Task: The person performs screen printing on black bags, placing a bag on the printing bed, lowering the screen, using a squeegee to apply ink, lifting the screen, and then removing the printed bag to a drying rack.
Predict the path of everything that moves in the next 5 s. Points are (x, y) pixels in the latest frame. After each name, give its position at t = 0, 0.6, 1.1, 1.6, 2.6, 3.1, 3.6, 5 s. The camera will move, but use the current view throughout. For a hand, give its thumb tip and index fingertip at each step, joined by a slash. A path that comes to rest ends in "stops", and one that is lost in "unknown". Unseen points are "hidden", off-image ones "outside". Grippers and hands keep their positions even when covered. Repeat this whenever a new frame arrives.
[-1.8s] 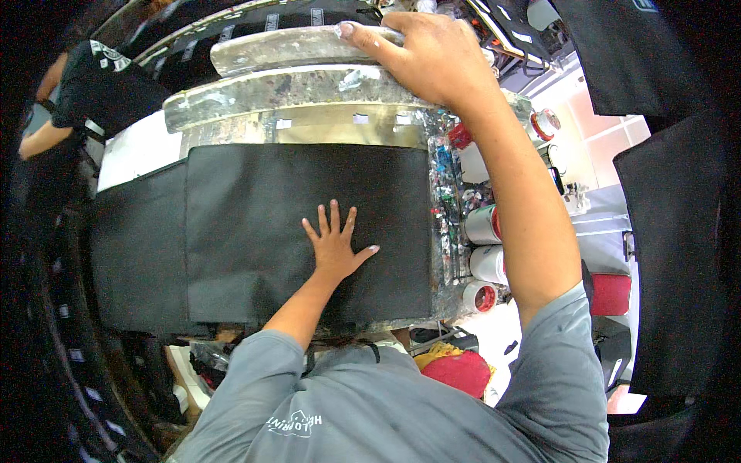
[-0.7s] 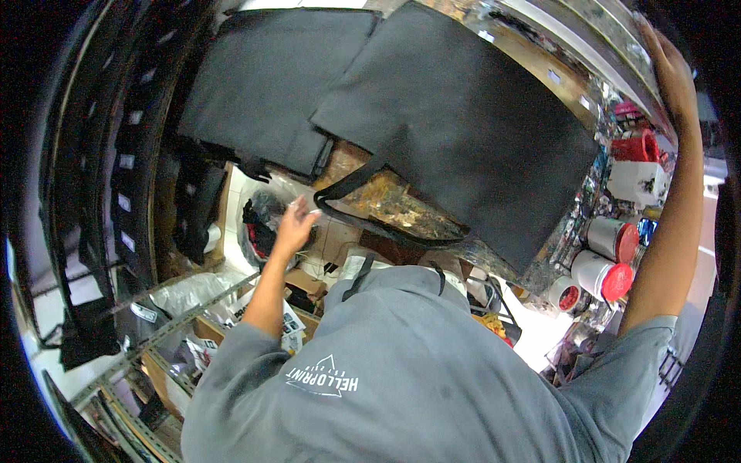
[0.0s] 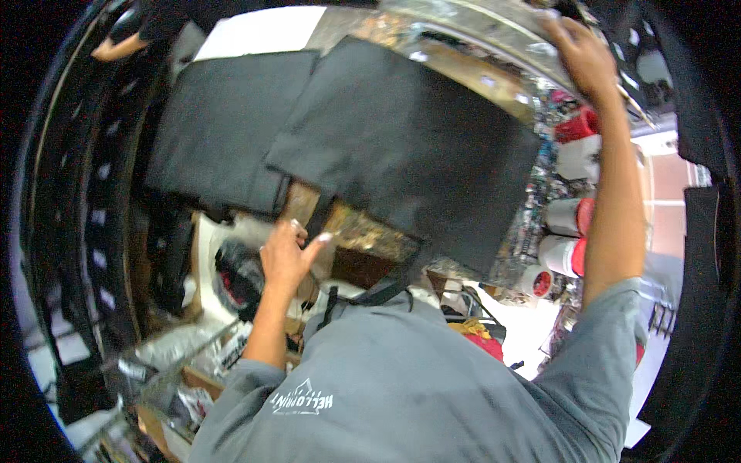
screen printing frame: (498, 35) (523, 30) (511, 24) (480, 104) (461, 111) (461, 111) (461, 111) (491, 57)
wooden squeegee: (521, 21) (520, 0) outside (470, 112) (462, 86) (450, 133) (442, 161) (512, 26)
black tote bag: (405, 150) (445, 151) (443, 147) (433, 202) (433, 202) (433, 202) (433, 202) (369, 111)
left hand: (325, 241)/(304, 239) (477, 216)/(483, 184) (473, 218)/(482, 185) (343, 132)/(387, 145) (431, 93)/(417, 69) (428, 131)/(407, 118) (384, 190)/(355, 144) (242, 70)/(233, 77)
right hand: (551, 22)/(562, 23) outside/(560, 18) (537, 1)/(556, 15) (494, 132)/(502, 104) (481, 99)/(479, 84) (473, 143)/(471, 135) (457, 175)/(466, 162) (531, 33)/(559, 44)

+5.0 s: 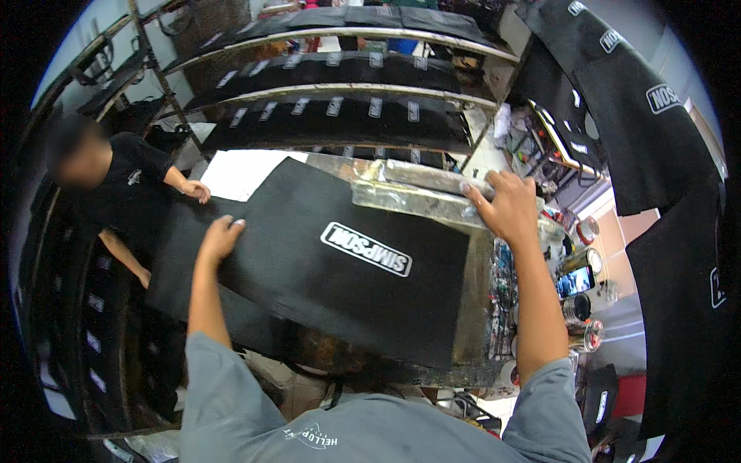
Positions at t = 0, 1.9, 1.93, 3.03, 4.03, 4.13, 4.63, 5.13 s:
screen printing frame: (440, 206) (440, 191) (438, 189) (437, 191) (442, 190) (443, 194) (424, 250) (420, 252)
wooden squeegee: (452, 183) (445, 170) (443, 168) (445, 165) (447, 166) (447, 168) (421, 254) (420, 258)
black tote bag: (179, 272) (325, 292) (336, 293) (408, 284) (413, 285) (418, 287) (410, 336) (410, 336)
left hand: (241, 222)/(232, 225) (408, 293)/(397, 293) (425, 294)/(413, 293) (430, 324)/(432, 285) (435, 318)/(433, 279) (433, 302)/(424, 263) (328, 300)/(349, 303) (330, 304)/(349, 313)
right hand: (466, 189)/(491, 184) (467, 177)/(490, 169) (465, 177)/(489, 169) (462, 172)/(486, 166) (459, 167)/(484, 167) (459, 177)/(483, 170) (444, 272)/(451, 251) (438, 269)/(436, 255)

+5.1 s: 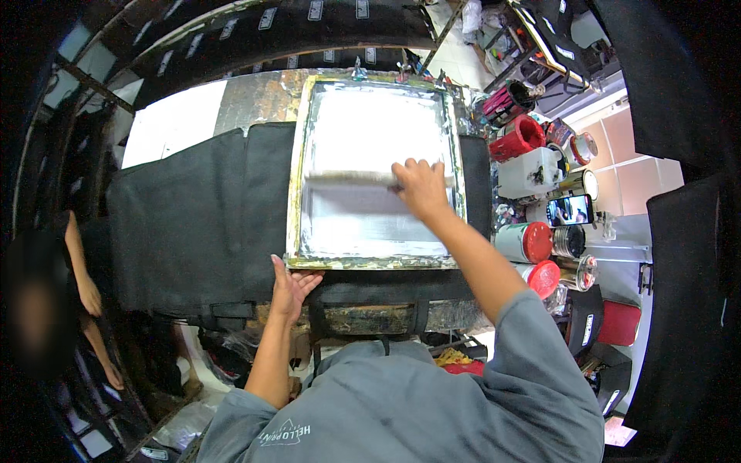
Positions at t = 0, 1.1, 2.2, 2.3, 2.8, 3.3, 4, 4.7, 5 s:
screen printing frame: (376, 172) (378, 173) (356, 130) (363, 126) (362, 86) (364, 86) (358, 77) (388, 94) (388, 77)
wooden squeegee: (376, 179) (370, 226) (366, 83) (368, 68) (369, 43) (387, 49) (378, 35) (395, 52) (397, 31)
black tote bag: (370, 286) (370, 286) (355, 224) (363, 222) (229, 230) (42, 200) stops
black tote bag: (178, 223) (178, 223) (178, 223) (178, 223) hidden hidden (172, 241) (348, 232) (365, 218)
left hand: (272, 255)/(302, 255) (348, 234)/(331, 218) (256, 242)/(220, 225) (251, 252)/(225, 243) (119, 249)/(118, 256) (291, 245)/(289, 240) (229, 234)/(219, 233) (409, 259)/(397, 227) (404, 253)/(392, 206)
right hand: (402, 192)/(397, 174) (398, 225)/(394, 216) (409, 96)/(455, 90) (413, 73)/(457, 70) (430, 44)/(465, 41) (440, 58)/(472, 48) (430, 35)/(470, 41) (416, 50)/(458, 52) (412, 26)/(455, 31)

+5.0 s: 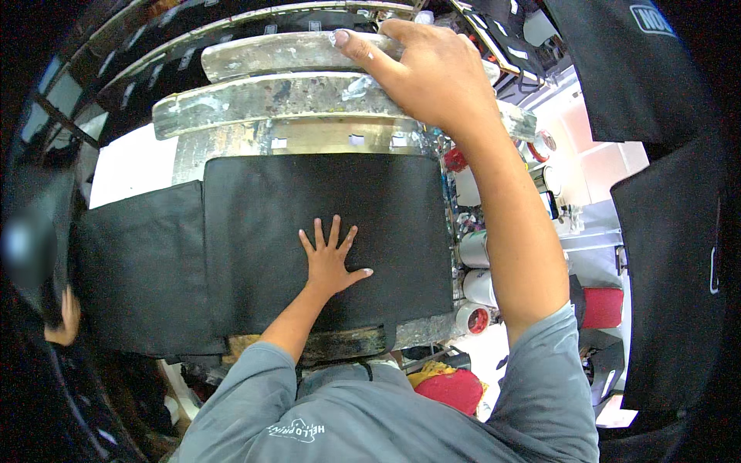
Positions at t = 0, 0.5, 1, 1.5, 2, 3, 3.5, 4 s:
screen printing frame: (330, 101) (325, 103) (335, 194) (334, 195) (335, 197) (335, 197) (347, 171) (342, 163)
wooden squeegee: (330, 54) (320, 55) (338, 200) (338, 204) (331, 150) (338, 261) (344, 199) (357, 112)
black tote bag: (326, 243) (332, 232) (334, 304) (334, 304) (334, 304) (334, 304) (334, 304) (321, 261)
left hand: (370, 274)/(353, 228) (371, 250)/(340, 200) (224, 293)/(262, 281) (237, 291)/(265, 291) (288, 203)/(268, 193) (281, 303)/(246, 271) (233, 250)/(207, 224) (239, 282)/(202, 272)
right hand: (341, 48)/(392, 46) (342, 53)/(392, 55) (364, 225)/(368, 194) (359, 211)/(354, 200) (352, 160)/(347, 143) (346, 269)/(346, 251) (332, 222)/(370, 194) (316, 116)/(364, 100)

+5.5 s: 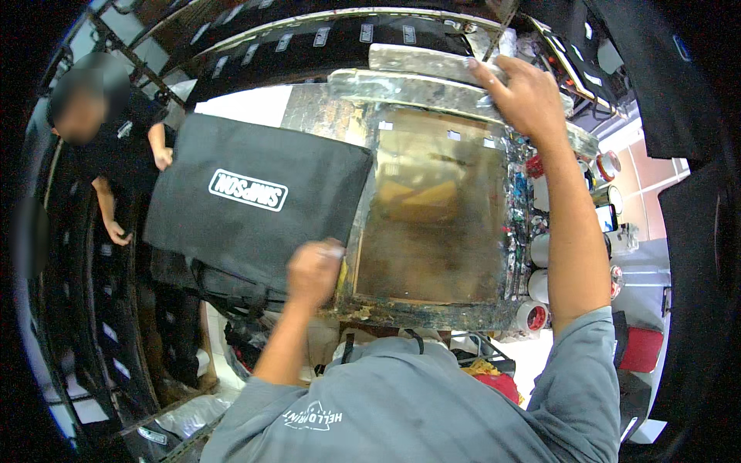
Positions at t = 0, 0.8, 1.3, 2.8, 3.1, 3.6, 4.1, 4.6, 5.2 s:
screen printing frame: (446, 97) (445, 108) (452, 96) (436, 176) (433, 178) (431, 180) (431, 180) (431, 180) (443, 168)
wooden squeegee: (452, 65) (448, 82) (457, 69) (435, 181) (430, 226) (436, 147) (428, 173) (422, 223) (445, 212)
black tote bag: (257, 208) (210, 83) (210, 83) hidden hidden hidden hidden hidden hidden
black tote bag: (191, 275) (226, 223) (354, 211) (417, 270) stops
left hand: (330, 250)/(328, 246) (282, 228)/(274, 227) (436, 237)/(428, 225) (314, 232)/(354, 234) (328, 240)/(357, 249) (355, 224)/(358, 257) (413, 179)/(392, 170) (395, 248)/(379, 211) (376, 228)/(338, 191)
right hand: (475, 68)/(504, 67) (470, 83)/(498, 80) (467, 70)/(495, 69) (454, 195)/(460, 171) (449, 233)/(444, 217) (454, 157)/(449, 140) (449, 179)/(445, 173) (444, 234)/(442, 223) (442, 223)/(465, 203)

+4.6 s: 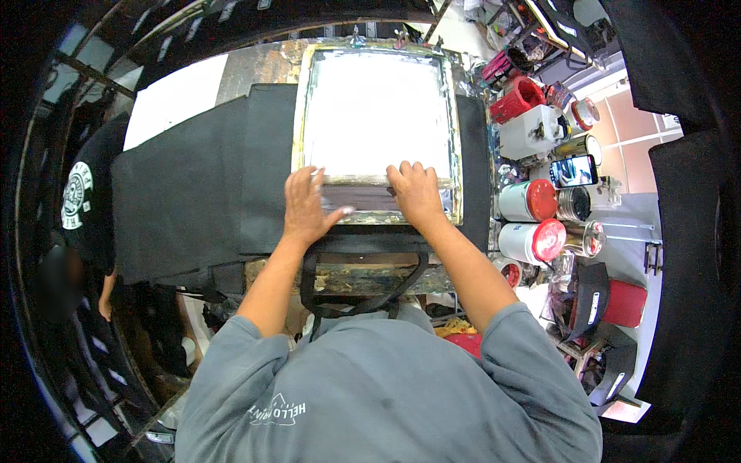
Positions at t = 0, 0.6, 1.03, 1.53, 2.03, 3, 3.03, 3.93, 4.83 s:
screen printing frame: (376, 133) (384, 118) (365, 80) (369, 55) (374, 62) (374, 61) (372, 60) (383, 50) (379, 128)
wooden squeegee: (370, 181) (386, 170) (372, 28) (368, 17) (374, 17) (367, 21) (369, 21) outside (377, 131)
black tote bag: (365, 240) (365, 240) (363, 186) (241, 189) (104, 67) (104, 67) (104, 67) (104, 67) hidden
black tote bag: (177, 194) (177, 194) (177, 194) (177, 194) (177, 194) (168, 202) (166, 198) (364, 174) (367, 233)
left hand: (344, 212)/(320, 174) (313, 195)/(266, 161) (261, 218)/(233, 213) (118, 191)/(109, 189) (286, 212)/(285, 208) (224, 183)/(221, 187) (220, 178)/(218, 182) (400, 224)/(394, 179) (243, 205)/(302, 194)
right hand: (397, 191)/(393, 179) (383, 183)/(410, 158) (394, 31)/(441, 23) (409, 19)/(449, 8) (412, 19)/(455, 22) (403, 24)/(444, 13) (404, 23)/(445, 16) outside/(444, 2) (407, 145)/(407, 112)

